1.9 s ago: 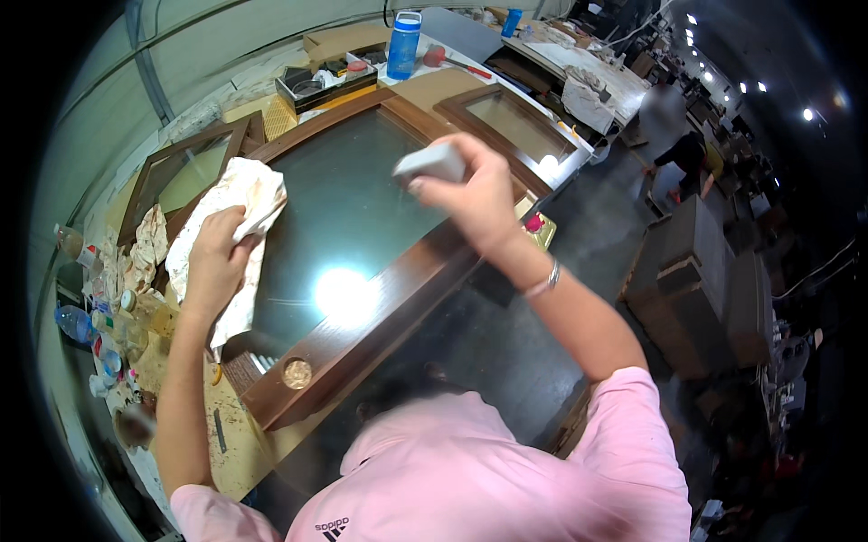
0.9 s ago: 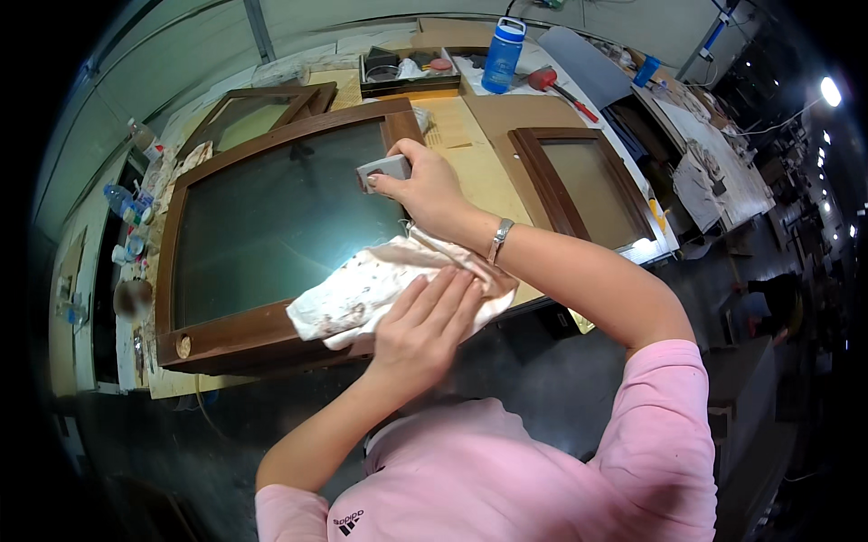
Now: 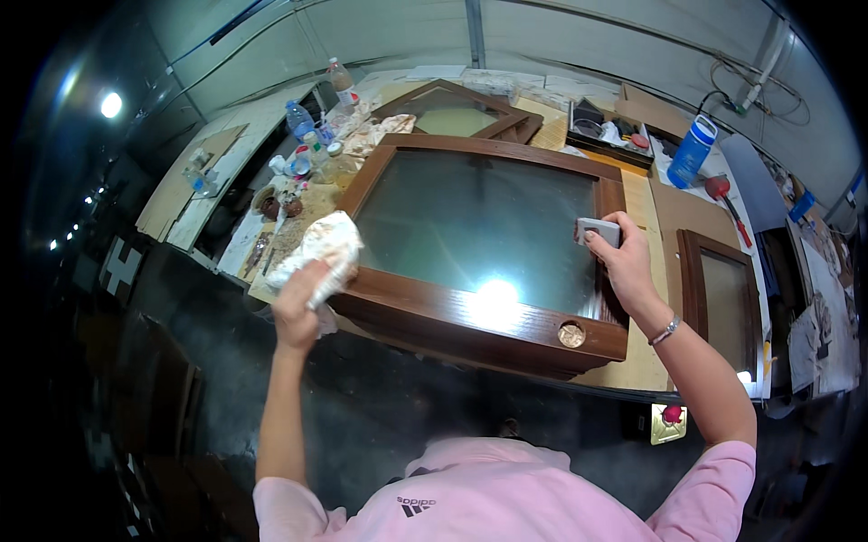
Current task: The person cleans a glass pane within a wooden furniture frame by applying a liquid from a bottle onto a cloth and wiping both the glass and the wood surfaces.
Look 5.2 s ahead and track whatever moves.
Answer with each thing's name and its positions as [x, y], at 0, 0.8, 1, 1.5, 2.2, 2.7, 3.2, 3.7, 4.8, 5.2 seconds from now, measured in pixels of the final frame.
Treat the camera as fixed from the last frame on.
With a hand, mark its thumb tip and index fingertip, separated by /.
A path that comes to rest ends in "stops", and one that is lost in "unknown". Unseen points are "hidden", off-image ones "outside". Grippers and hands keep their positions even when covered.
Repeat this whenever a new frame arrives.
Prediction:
stained white cloth: [320, 252] [334, 257] [464, 303] [326, 307] [318, 319] [349, 244] [378, 277] [379, 303] [339, 259] [350, 277]
small light gray sanding block: [598, 232] [603, 234] [600, 235] [599, 233] [611, 235] [642, 232] [629, 249] [638, 256] stops
left hand: [313, 288]/[325, 266] [357, 286]/[354, 260] [476, 354]/[508, 332] [312, 291]/[308, 278] [287, 283]/[291, 279] [347, 235]/[357, 234] [363, 263]/[370, 257] [369, 294]/[373, 292] [340, 290]/[358, 267] [341, 330]/[357, 313]
right hand: [587, 235]/[599, 235] [593, 236]/[603, 236] [589, 237]/[600, 237] [588, 235]/[599, 236] [601, 235]/[609, 232] [637, 228]/[641, 232] [627, 245]/[630, 250] [638, 252]/[643, 255] stops

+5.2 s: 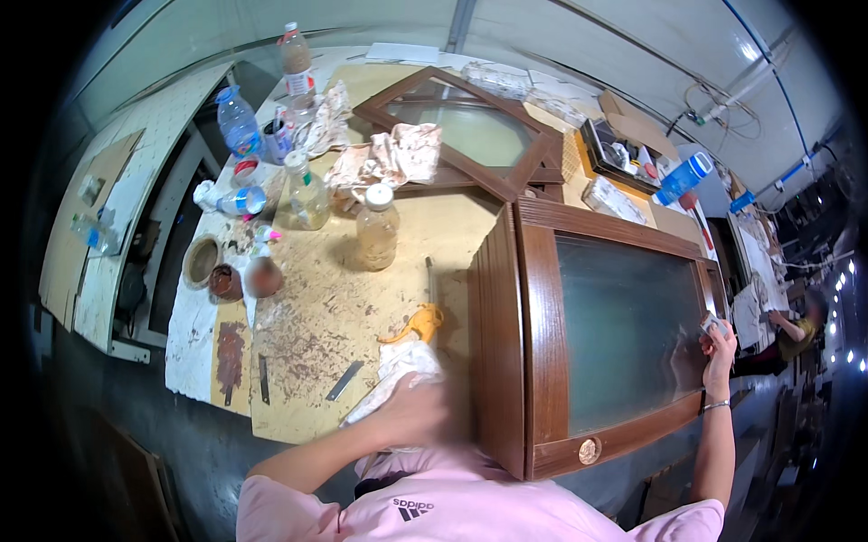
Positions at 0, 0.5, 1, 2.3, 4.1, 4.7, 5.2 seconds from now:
stained white cloth: [400, 373] [406, 400] [403, 405] [404, 375] [593, 275] [589, 287] [655, 281]
small light gray sanding block: [713, 327] [714, 328] [712, 324] [710, 326] [721, 323] [562, 243] [528, 212]
left hand: [428, 445]/[436, 418] [405, 365]/[409, 362] [451, 359]/[442, 307] [418, 405]/[425, 381] [614, 303]/[637, 274] [476, 247]/[459, 181] [495, 220]/[495, 178]
right hand: [714, 322]/[711, 323] [714, 324]/[710, 326] [711, 323]/[709, 323] [708, 325]/[708, 323] [698, 322]/[699, 316] [585, 320]/[605, 272] [665, 271]/[653, 252]

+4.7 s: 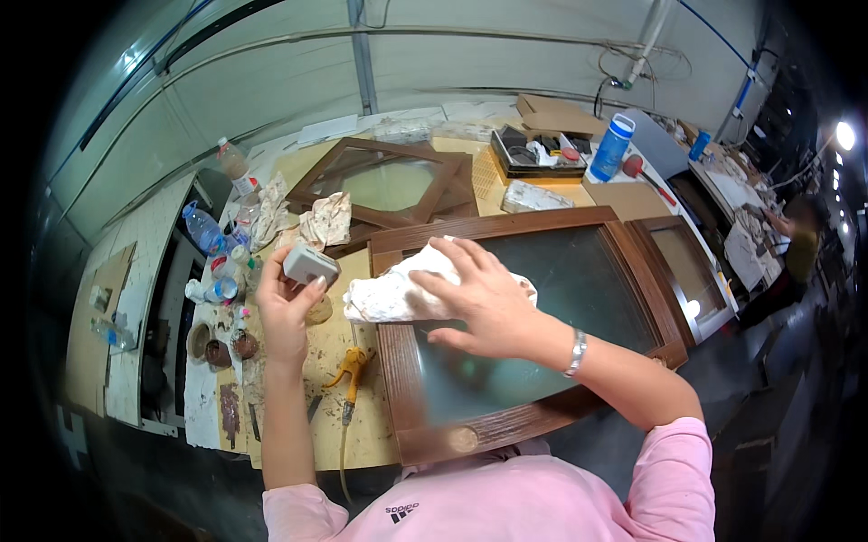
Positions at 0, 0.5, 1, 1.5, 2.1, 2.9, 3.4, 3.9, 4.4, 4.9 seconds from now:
stained white cloth: [420, 289] [545, 262] [538, 246] [532, 250] [531, 243] [375, 221] [372, 247] [332, 469] [412, 424] [375, 412]
small light gray sanding block: [311, 266] [359, 246] [347, 222] [345, 249] [307, 322] [280, 388] stops
left hand: [320, 284]/[298, 244] [370, 258]/[361, 226] [360, 234]/[352, 206] [358, 255]/[350, 236] [303, 351]/[278, 326] [362, 210]/[357, 210] [375, 263]/[380, 244] [318, 470]/[321, 461] [431, 469]/[435, 455] [387, 427]/[386, 421]
right hand: [437, 318]/[422, 272] [547, 247]/[529, 235] [459, 239]/[469, 224] [452, 246]/[457, 227] [459, 237]/[461, 218] [418, 220]/[443, 237] [411, 221]/[435, 234] [420, 213]/[440, 225] [416, 212]/[437, 224] [423, 208]/[445, 219]

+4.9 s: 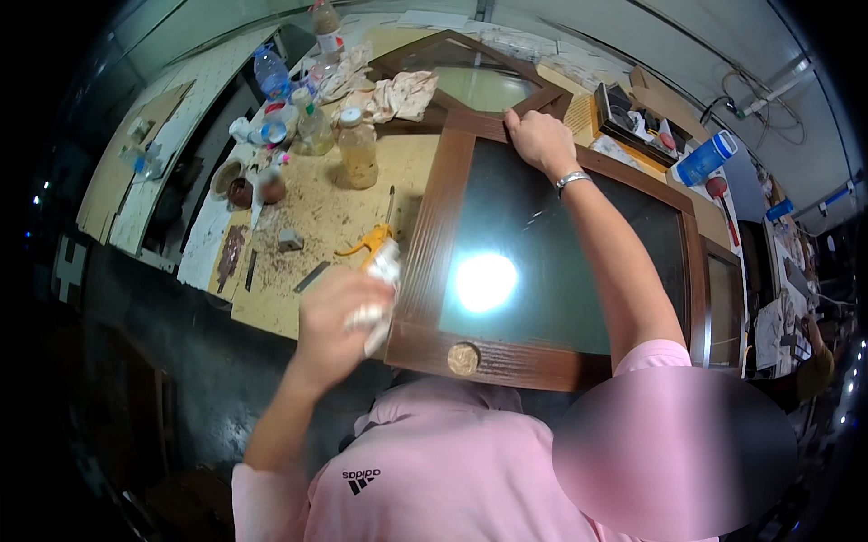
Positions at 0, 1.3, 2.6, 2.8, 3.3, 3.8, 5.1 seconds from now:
stained white cloth: [377, 295] [394, 294] [388, 266] stops
small light gray sanding block: [290, 240] [290, 240] [290, 240] [290, 240] [290, 240] [290, 240] [367, 312]
left hand: [384, 315]/[388, 307] [388, 273]/[387, 257] [356, 323]/[389, 317] [363, 327]/[393, 323] [361, 329]/[382, 328] [306, 267]/[310, 257] [388, 333]/[370, 297]
right hand: [510, 110]/[526, 133] [511, 111]/[532, 135] [470, 201]/[491, 172] [483, 270]/[500, 224] [472, 262]/[497, 221] stops

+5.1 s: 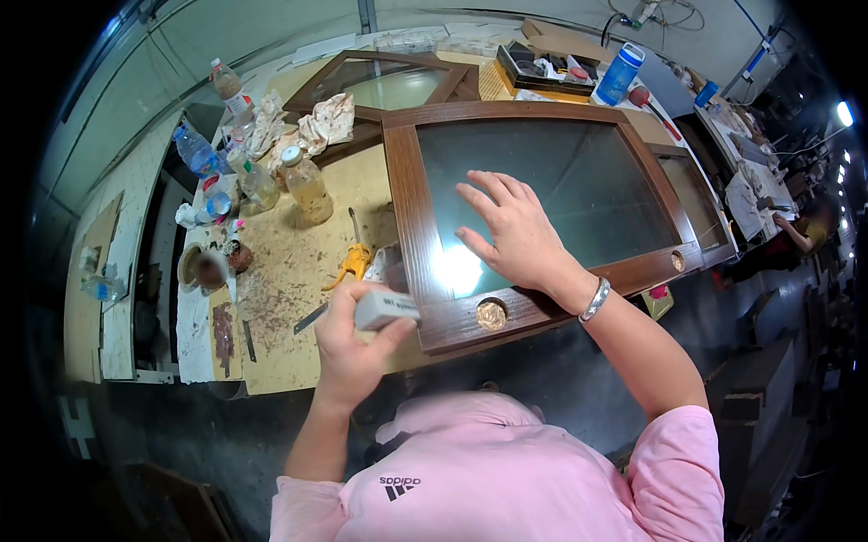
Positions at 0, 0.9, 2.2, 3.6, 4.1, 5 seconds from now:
stained white cloth: [382, 266] [382, 266] [388, 273] [358, 248] [384, 270] [513, 145]
small light gray sanding block: [387, 310] [397, 337] [323, 269] hidden hidden hidden
left hand: [412, 324]/[383, 297] [405, 335]/[387, 313] [383, 273]/[381, 241] [366, 261]/[380, 238] [394, 286]/[411, 240] [543, 153]/[553, 124]
right hand: [465, 232]/[465, 187] [461, 232]/[468, 189] [465, 233]/[469, 190] [462, 231]/[464, 187] [443, 268]/[451, 215] [623, 303]/[633, 271]

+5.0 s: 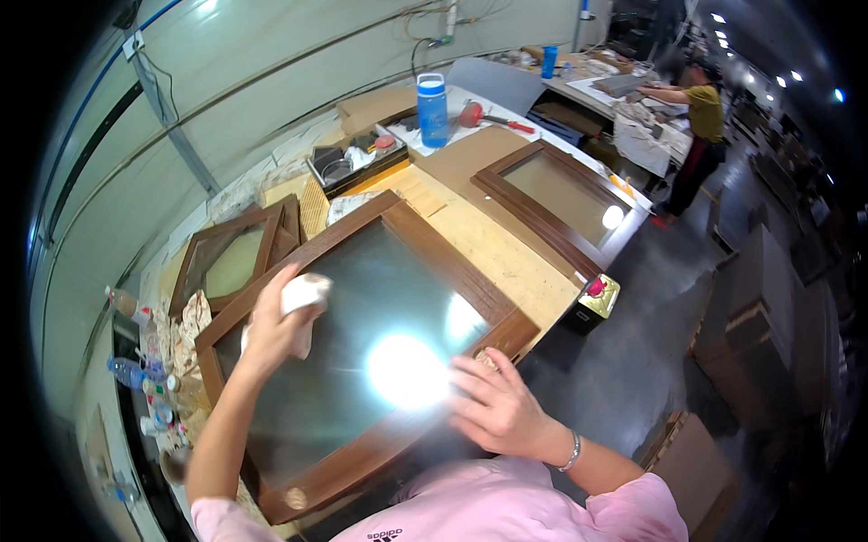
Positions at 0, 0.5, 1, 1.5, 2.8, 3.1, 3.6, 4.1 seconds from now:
stained white cloth: [296, 309] [420, 302] [384, 313] [381, 338] [372, 339] [389, 322] [421, 294] [365, 332]
flat dark gray sanding pad: [327, 156] [327, 156] [327, 156] [327, 156] [321, 151] [313, 168] [353, 317] [261, 511]
left hand: [310, 311]/[309, 272] [461, 345]/[474, 299] [443, 335]/[425, 293] [444, 348]/[417, 328] [459, 339]/[431, 315] [453, 316]/[425, 294] [409, 325]/[335, 299] [280, 515]/[236, 501]
right hand: [455, 420]/[440, 393] [513, 376]/[511, 362] [465, 205]/[459, 196] [379, 170]/[375, 163] [327, 146]/[329, 138] [322, 156]/[305, 147] [385, 298]/[347, 287] [372, 363]/[355, 356]

